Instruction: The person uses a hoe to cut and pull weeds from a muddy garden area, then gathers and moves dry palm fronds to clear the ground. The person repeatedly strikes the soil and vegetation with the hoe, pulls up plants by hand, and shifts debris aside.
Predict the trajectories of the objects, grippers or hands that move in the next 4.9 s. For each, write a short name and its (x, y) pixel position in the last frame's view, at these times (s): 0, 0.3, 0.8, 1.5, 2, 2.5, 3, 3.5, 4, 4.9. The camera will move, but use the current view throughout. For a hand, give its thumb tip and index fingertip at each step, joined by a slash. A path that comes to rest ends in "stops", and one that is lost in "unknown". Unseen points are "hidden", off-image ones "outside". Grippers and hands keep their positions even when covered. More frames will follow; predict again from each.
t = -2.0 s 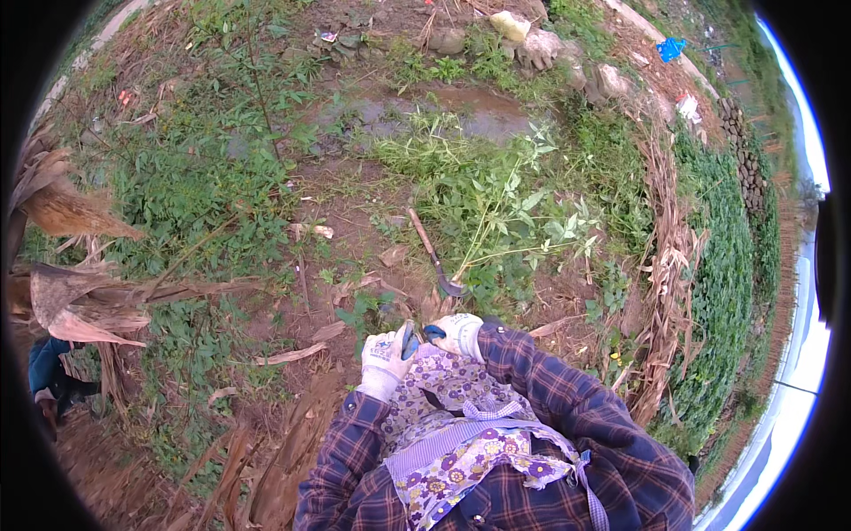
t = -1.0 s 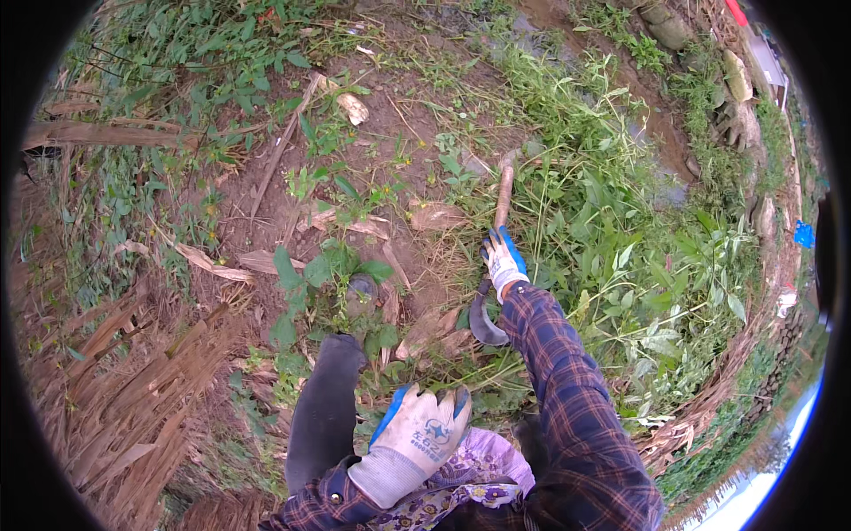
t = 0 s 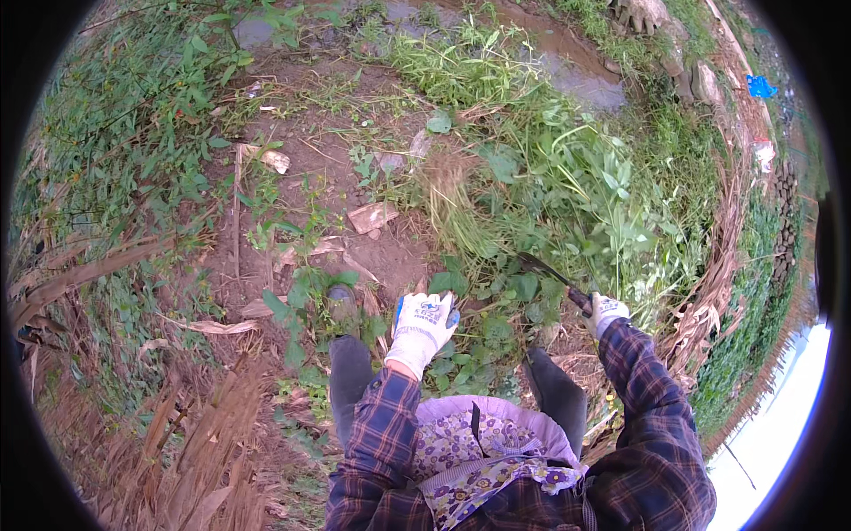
sickle with a wooden handle: (565, 284) (442, 246) (670, 283) (694, 317) (559, 194) (506, 125) (705, 302) (491, 82) (528, 114) (633, 192)
heap of cut leafy weeds with pale stems: (574, 196) (573, 196) (642, 220) (735, 330) (675, 180) stops
small clump of cut light-green grassy weeds: (459, 66) (459, 66) (459, 66) (459, 66) (459, 66) (470, 75) (698, 258) hidden hidden hidden
left hand: (455, 318)/(446, 298) (436, 303)/(422, 279) (432, 332)/(422, 312) (546, 396)/(547, 368) (574, 303)/(575, 270) (542, 245)/(530, 205) (557, 245)/(546, 215) (546, 235)/(541, 193) (509, 263)/(502, 225) (548, 280)/(535, 259)
right hand: (584, 317)/(597, 303) (483, 281)/(476, 247) (675, 314)/(684, 297) (693, 345)/(701, 333) (600, 250)/(604, 234) (527, 144)/(533, 140) (704, 330)/(710, 330) (522, 109)/(526, 101) (547, 135)/(550, 135) (655, 232)/(656, 232)

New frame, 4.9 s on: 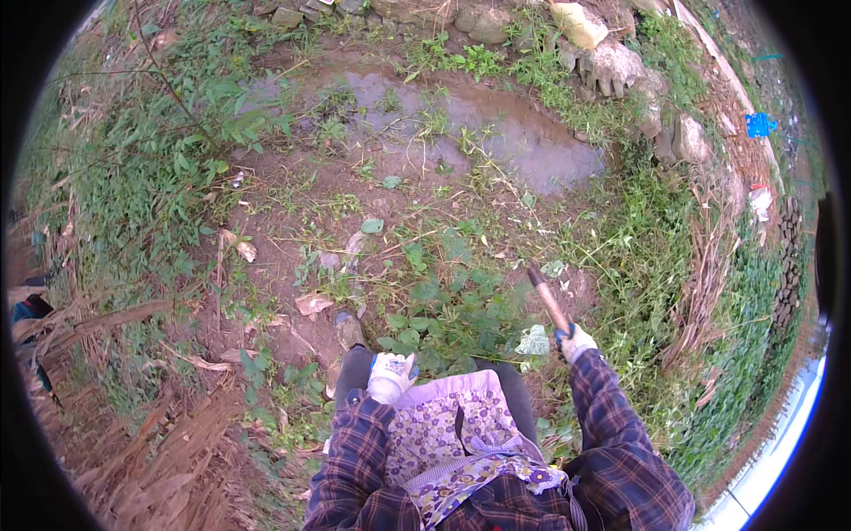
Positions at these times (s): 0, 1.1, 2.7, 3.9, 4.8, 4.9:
sickle with a wooden handle: (545, 292) (368, 132) (514, 234) (282, 176) (256, 167) (261, 175)
left hand: (416, 375)/(411, 357) (347, 301)/(337, 277) (414, 299)/(407, 292) (194, 346)/(183, 324) (146, 212)/(157, 189) (156, 187)/(170, 163)
right hand: (559, 335)/(566, 332) (386, 154)/(393, 149) (555, 269)/(555, 265) (299, 210)/(305, 219) (252, 204)/(252, 215) (253, 219)/(253, 227)

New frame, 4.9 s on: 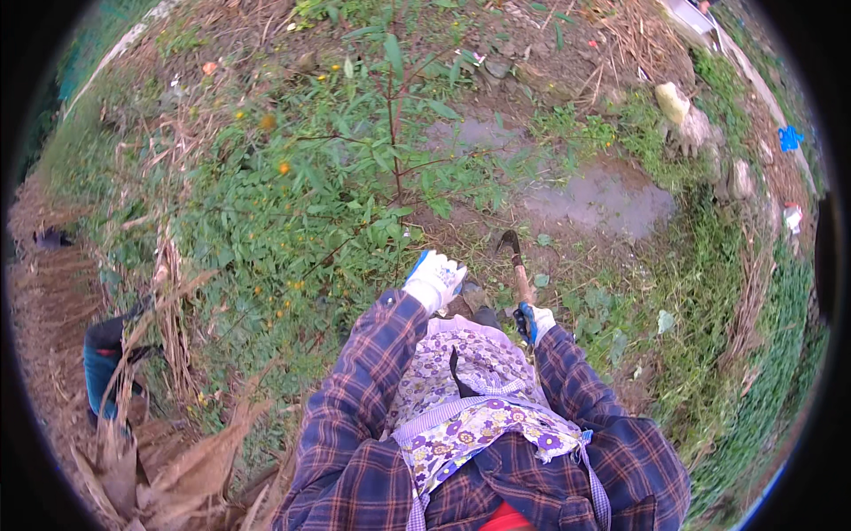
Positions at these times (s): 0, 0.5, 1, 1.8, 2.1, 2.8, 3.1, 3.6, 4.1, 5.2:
sickle with a wooden handle: (520, 272) (493, 303) (380, 200) (325, 232) (359, 231) (391, 297) (423, 274) (406, 227) (384, 301) (489, 300)
large bushy branching weed: (379, 153) (363, 173) (290, 223) (275, 252) (297, 232) (292, 238) (284, 241) (269, 251) (266, 243) (275, 248)
left hand: (456, 294)/(460, 270) (359, 166)/(359, 138) (291, 231)/(281, 206) (360, 248)/(357, 225) (370, 249)/(371, 220) (310, 263)/(303, 255) (268, 313)/(258, 312) (266, 326)/(256, 325) (289, 346)/(279, 346) (320, 358)/(304, 355)
right hand: (519, 306)/(521, 313) (481, 331)/(480, 334) (366, 232)/(376, 234) (331, 273)/(334, 262) (364, 267)/(364, 269) (385, 331)/(380, 336) (408, 313)/(403, 315) (392, 262)/(389, 267) (393, 340)/(401, 341) (479, 352)/(476, 360)

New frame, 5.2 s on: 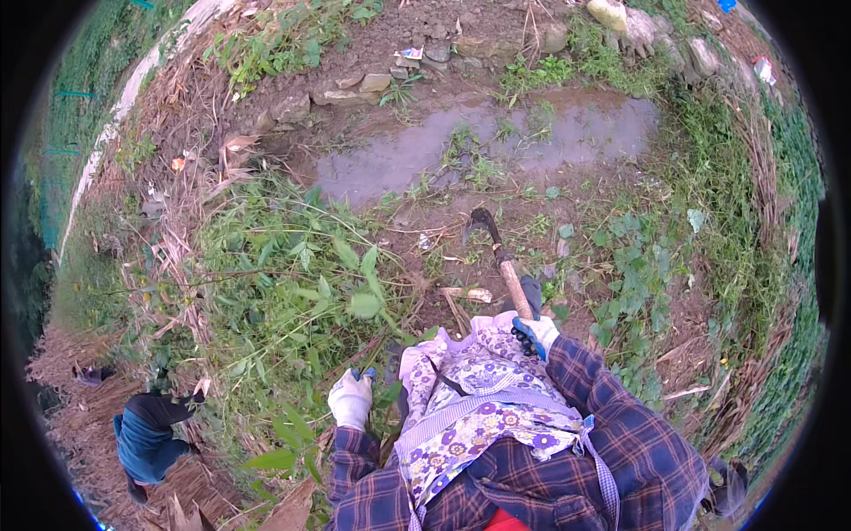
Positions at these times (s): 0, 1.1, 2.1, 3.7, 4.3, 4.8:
sickle with a wooden handle: (507, 268) (619, 388) (641, 420) (702, 368) (637, 357) (623, 327)
large bushy branching weed: (299, 292) (418, 282) (677, 273) (787, 311) (777, 380) (777, 380)
left hand: (367, 374)/(353, 377) (398, 328)/(386, 337) (570, 242)/(546, 234) (769, 246)/(768, 241) (744, 357)/(745, 354) (719, 376)/(714, 381)
right hand: (514, 320)/(515, 330) (597, 415)/(591, 417) (629, 424)/(625, 422) (704, 354)/(702, 351) (663, 330)/(662, 321) (648, 308)/(643, 304)

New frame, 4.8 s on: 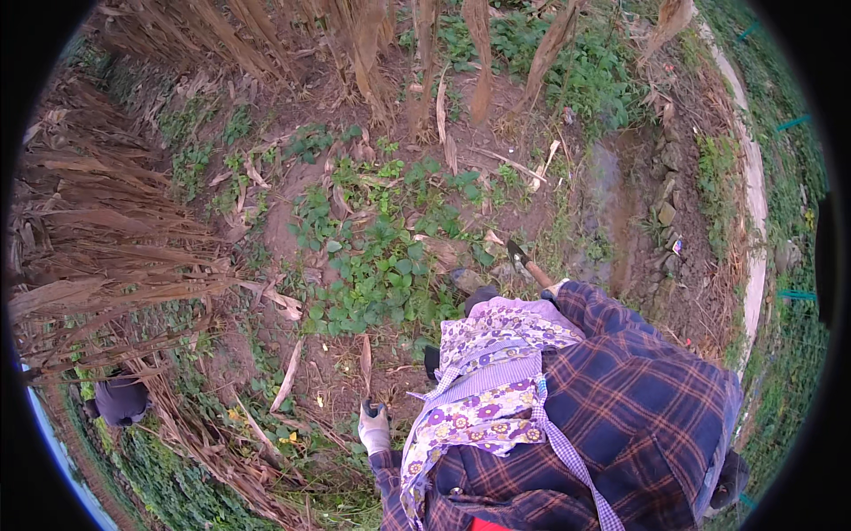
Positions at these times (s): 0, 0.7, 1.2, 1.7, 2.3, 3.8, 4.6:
sickle with a wooden handle: (532, 268) (544, 315) (557, 312) (571, 261) (595, 257) (591, 178) (604, 138)
tall leafy weed with a long green stalk: hidden hidden hidden hidden (554, 58) (554, 58) (475, 92)
left hand: (383, 406)/(370, 399) (368, 438)/(360, 434) (359, 364)/(354, 356) (418, 230)/(409, 217) (526, 115)/(525, 109) (604, 96)/(613, 102) (513, 80)/(506, 73)
right hand: (542, 297)/(544, 295) (543, 338)/(546, 337) (550, 336)/(554, 338) (569, 290)/(573, 301) (585, 273)/(583, 290) (589, 178)/(584, 188) (601, 144)/(596, 146)

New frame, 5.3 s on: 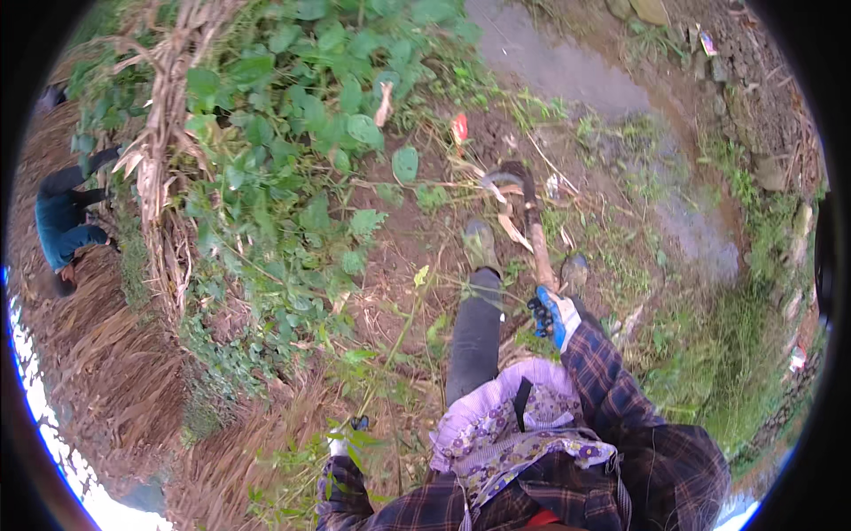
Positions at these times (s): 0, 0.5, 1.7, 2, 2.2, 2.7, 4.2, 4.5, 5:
sickle with a wooden handle: (536, 232) (642, 262) (564, 473) (526, 455) (539, 446) (558, 459) (545, 413) (637, 399) (547, 438)
tall leafy weed with a long green stalk: (372, 385) (363, 293) (719, 91) (773, 181) (766, 272) (727, 422) (655, 411) stops
left hand: (358, 410)/(359, 406) (344, 378)/(339, 373) (760, 239)/(776, 204) (784, 280)/(798, 258) (775, 349)/(786, 332) (761, 435)/(767, 429) (652, 428)/(640, 428) (653, 417)/(643, 417) (659, 416)/(653, 411)
right hand: (541, 289)/(534, 304) (634, 351)/(626, 366) (547, 472)/(537, 475) (517, 452)/(513, 448) (529, 445)/(522, 443) (559, 455)/(556, 455) (578, 409)/(588, 409) (658, 407)/(666, 399) (563, 440)/(561, 432)

